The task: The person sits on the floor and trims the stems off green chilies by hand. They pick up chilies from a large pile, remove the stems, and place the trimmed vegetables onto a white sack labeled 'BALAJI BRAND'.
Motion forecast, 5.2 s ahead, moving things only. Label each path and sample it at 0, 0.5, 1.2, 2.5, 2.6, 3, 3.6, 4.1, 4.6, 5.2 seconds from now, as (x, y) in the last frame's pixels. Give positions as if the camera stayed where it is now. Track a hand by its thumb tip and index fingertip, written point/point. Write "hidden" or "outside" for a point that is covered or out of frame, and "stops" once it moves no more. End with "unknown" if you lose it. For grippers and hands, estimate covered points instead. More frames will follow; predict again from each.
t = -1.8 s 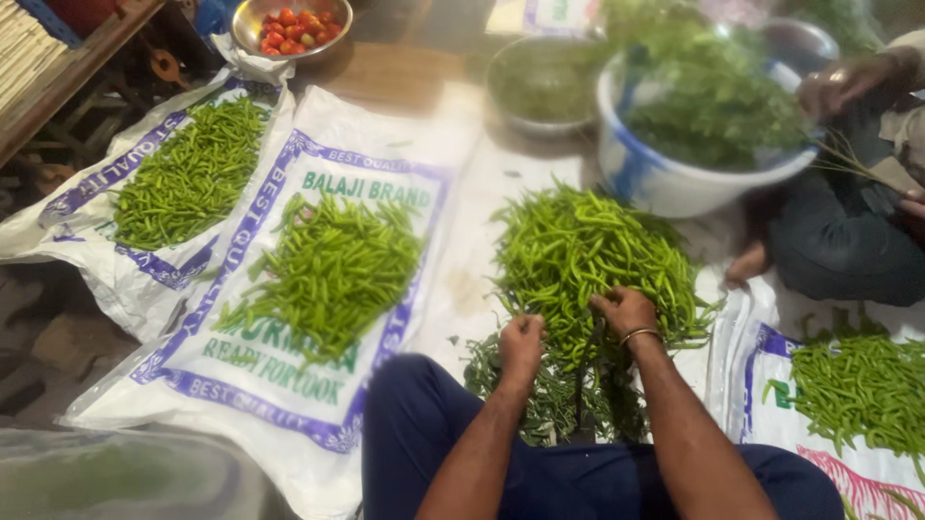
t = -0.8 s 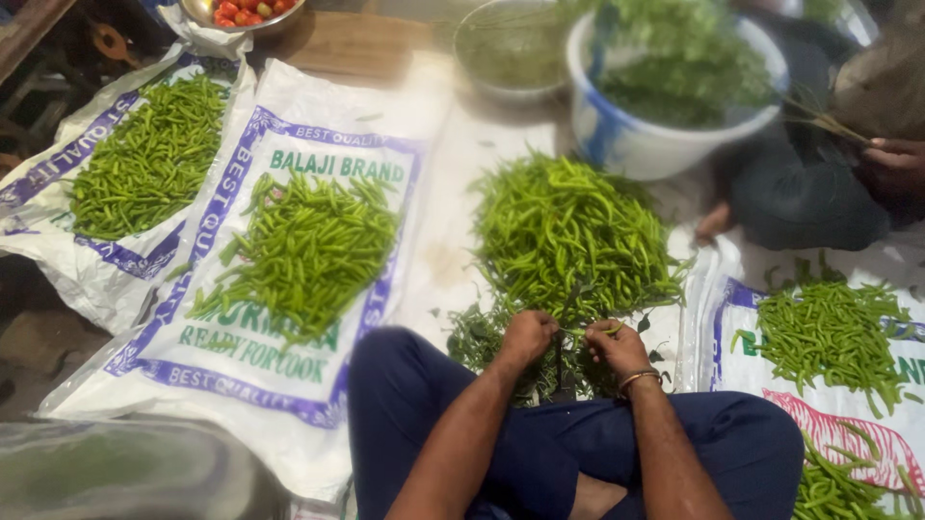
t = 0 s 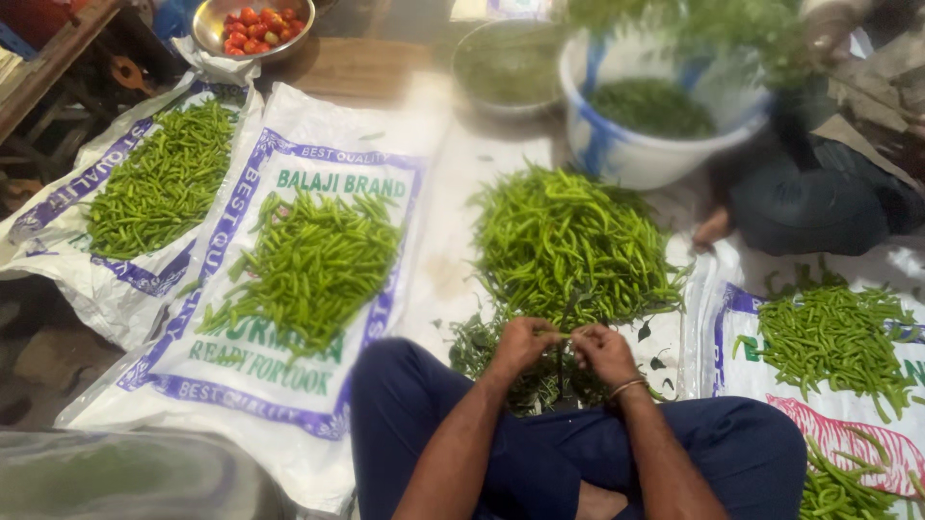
green chili: hidden hidden (577, 341) (498, 294) hidden hidden hidden hidden hidden hidden
left hand: (554, 340)/(550, 335) (488, 293)/(487, 294) (546, 322)/(545, 318) (502, 291)/(500, 291) (451, 274)/(452, 273) (505, 282)/(511, 288) (568, 319)/(572, 315) (553, 326)/(552, 320) (565, 347)/(559, 340) (558, 332)/(553, 336)
right hand: (573, 341)/(569, 342) (664, 296)/(671, 281) (594, 343)/(594, 340) (634, 313)/(631, 312) (682, 303)/(692, 300) (635, 295)/(642, 286) (588, 326)/(614, 299) (594, 336)/(596, 334) (585, 340)/(581, 332) (580, 332)/(576, 334)

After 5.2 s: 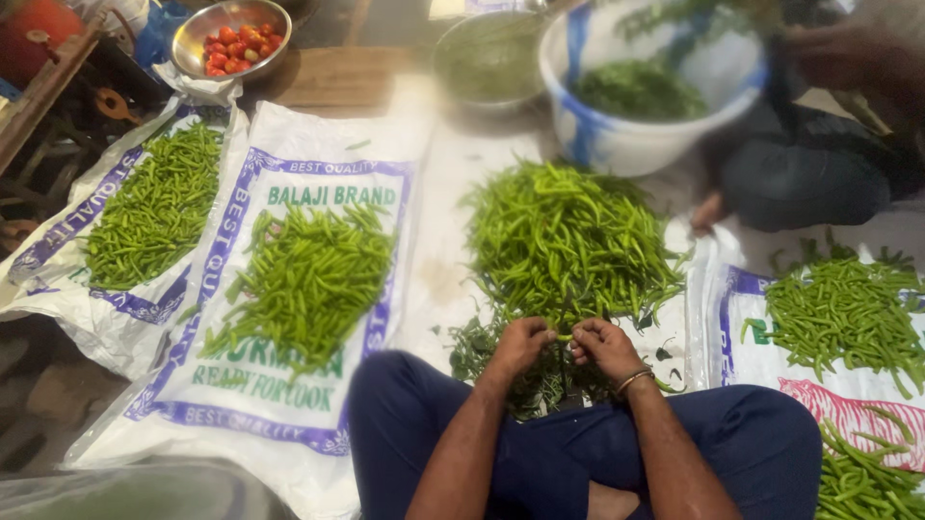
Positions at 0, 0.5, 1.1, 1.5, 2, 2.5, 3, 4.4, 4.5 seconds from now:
green chili: (564, 338) (494, 298) hidden hidden hidden hidden hidden hidden hidden
green chili: hidden hidden (631, 319) (580, 335) (569, 351) (561, 347) hidden hidden hidden
left hand: (553, 333)/(550, 337) (509, 299)/(506, 301) (508, 304)/(513, 307) (552, 327)/(552, 323) (567, 365)/(561, 347) (550, 339)/(546, 336) (520, 308)/(522, 312) (552, 339)/(551, 337) (546, 347)/(542, 347)
right hand: (577, 331)/(574, 333) (636, 302)/(636, 303) (627, 324)/(632, 322) (593, 338)/(594, 332) (579, 352)/(578, 334) (576, 352)/(580, 347) (637, 313)/(641, 309) (582, 332)/(583, 331) (581, 333)/(582, 332)

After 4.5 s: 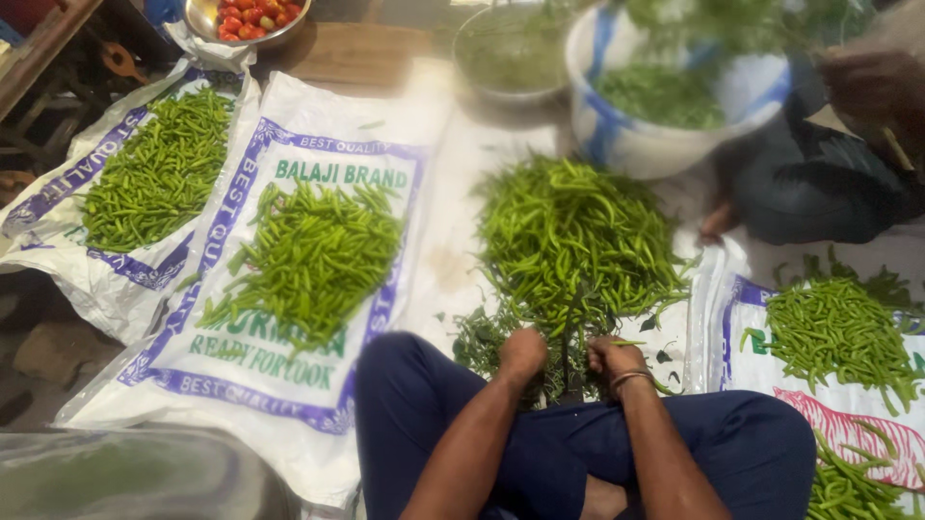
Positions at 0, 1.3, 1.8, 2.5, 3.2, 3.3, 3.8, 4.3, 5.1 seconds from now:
green chili: hidden hidden (619, 335) (602, 347) (568, 335) (571, 342) hidden hidden hidden
green chili: hidden hidden hidden hidden hidden hidden hidden (621, 314) (589, 335)
left hand: (551, 345)/(546, 344) (525, 295)/(530, 304) (550, 319)/(549, 320) (548, 350)/(543, 349) (564, 341)/(563, 332) (562, 347)/(558, 339) (509, 291)/(508, 290) (528, 305)/(531, 312) (548, 322)/(546, 321)
right hand: (587, 333)/(587, 333) (606, 314)/(616, 304) (602, 337)/(598, 329) (582, 340)/(581, 341) (588, 334)/(584, 331) (582, 342)/(579, 342) (626, 315)/(623, 302) (621, 329)/(617, 313) (605, 344)/(605, 334)

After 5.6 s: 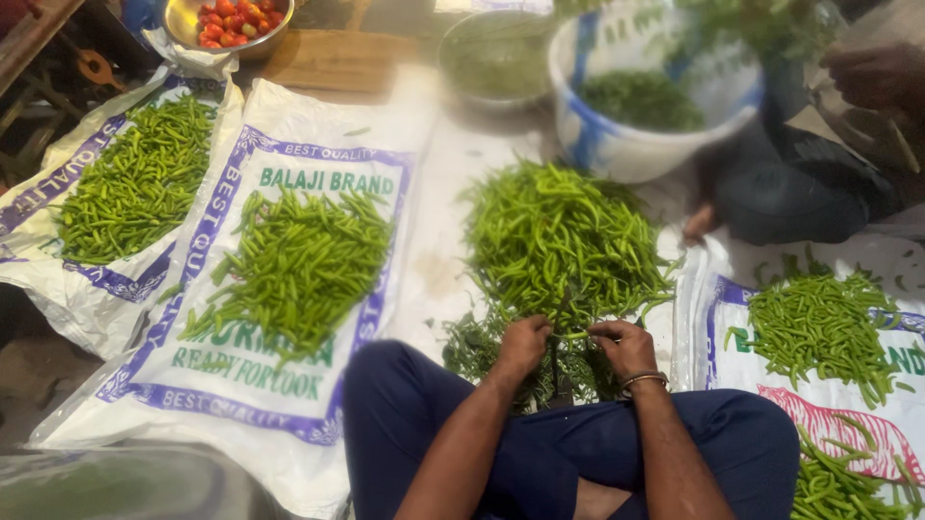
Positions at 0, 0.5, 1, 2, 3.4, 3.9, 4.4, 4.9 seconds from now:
green chili: hidden hidden hidden (570, 278) (558, 333) hidden hidden hidden
green chili: hidden hidden hidden hidden hidden hidden (595, 257) (576, 334)
left hand: (549, 328)/(550, 325) (564, 343)/(565, 331) (542, 321)/(541, 320) (518, 288)/(520, 297) (555, 338)/(550, 329) (441, 281)/(438, 278) (525, 302)/(528, 306) (542, 314)/(540, 313)
right hand: (595, 337)/(592, 328) (580, 341)/(582, 325) (580, 346)/(578, 336) (570, 269)/(578, 267) (572, 338)/(571, 336) (654, 302)/(652, 299) (597, 262)/(604, 262) (593, 338)/(594, 333)

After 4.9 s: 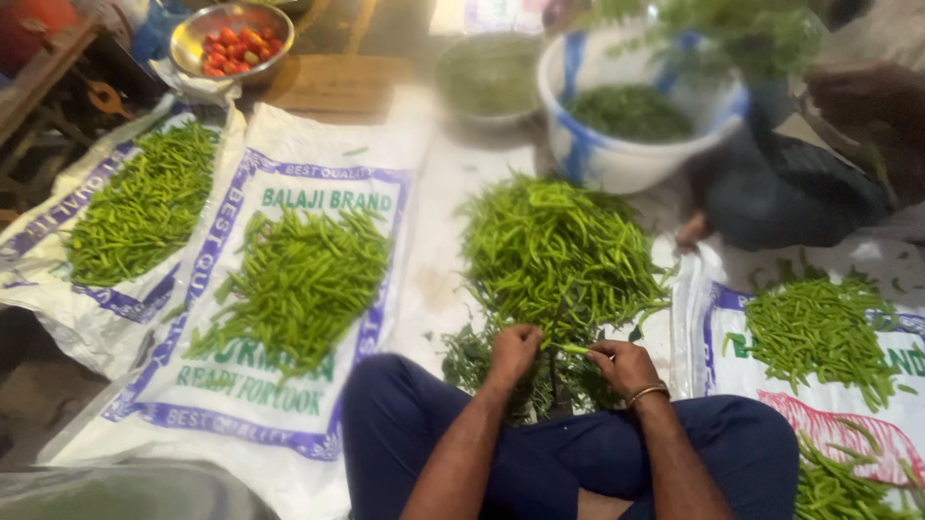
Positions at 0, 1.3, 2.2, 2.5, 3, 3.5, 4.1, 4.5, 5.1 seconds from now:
green chili: (574, 350) (520, 326) hidden hidden hidden hidden hidden hidden hidden
green chili: hidden hidden hidden hidden hidden hidden hidden (613, 288) (581, 330)
left hand: (540, 330)/(538, 329) (527, 327)/(527, 328) (532, 326)/(530, 326) (548, 344)/(546, 341) (547, 342)/(541, 336) (552, 371)/(547, 359) (541, 349)/(538, 349) (491, 300)/(496, 303) (559, 334)/(556, 324)
right hand: (591, 353)/(592, 348) (594, 340)/(591, 335) (583, 358)/(583, 352) (583, 356)/(585, 352) (583, 358)/(587, 358) (582, 367)/(579, 365) (576, 356)/(574, 351) (611, 297)/(612, 282) (594, 344)/(601, 330)

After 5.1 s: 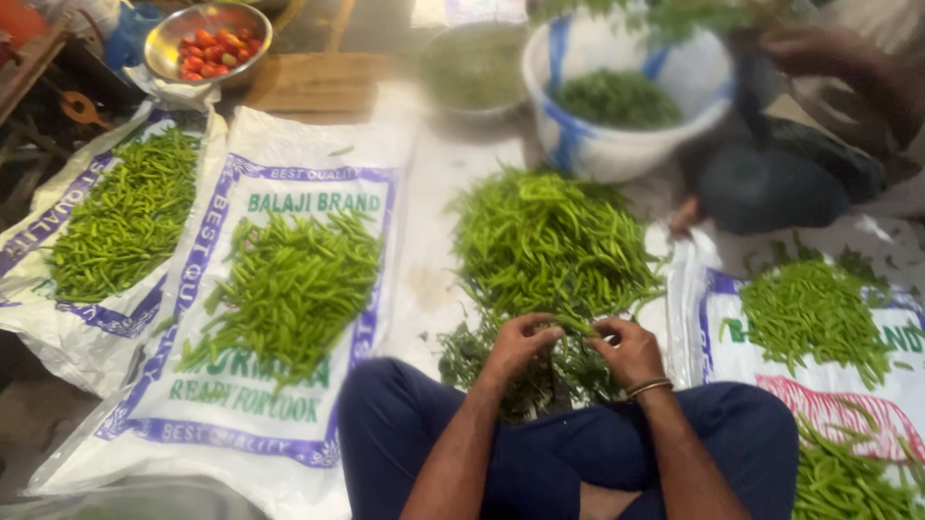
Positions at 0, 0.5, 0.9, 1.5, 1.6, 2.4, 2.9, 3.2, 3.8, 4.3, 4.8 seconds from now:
green chili: (575, 326) (565, 343) (564, 346) (569, 336) (568, 337) (555, 345) hidden hidden hidden hidden hidden
green chili: hidden hidden hidden hidden hidden hidden hidden (607, 291) (574, 348) (566, 350) (554, 345)
left hand: (553, 332)/(551, 322) (556, 342)/(558, 340) (565, 351)/(561, 335) (544, 336)/(541, 332) (543, 338)/(542, 336) (548, 348)/(546, 344) (446, 298)/(453, 297) (495, 305)/(503, 312) (542, 336)/(540, 331) (543, 377)/(531, 356) (546, 349)/(543, 342)
right hand: (588, 340)/(595, 326) (625, 379)/(604, 378) (571, 362)/(570, 335) (575, 331)/(577, 332) (573, 332)/(576, 336) (566, 342)/(562, 342) (624, 294)/(629, 290) (605, 294)/(614, 290) (586, 353)/(590, 351) (582, 353)/(583, 349) (566, 348)/(567, 342)

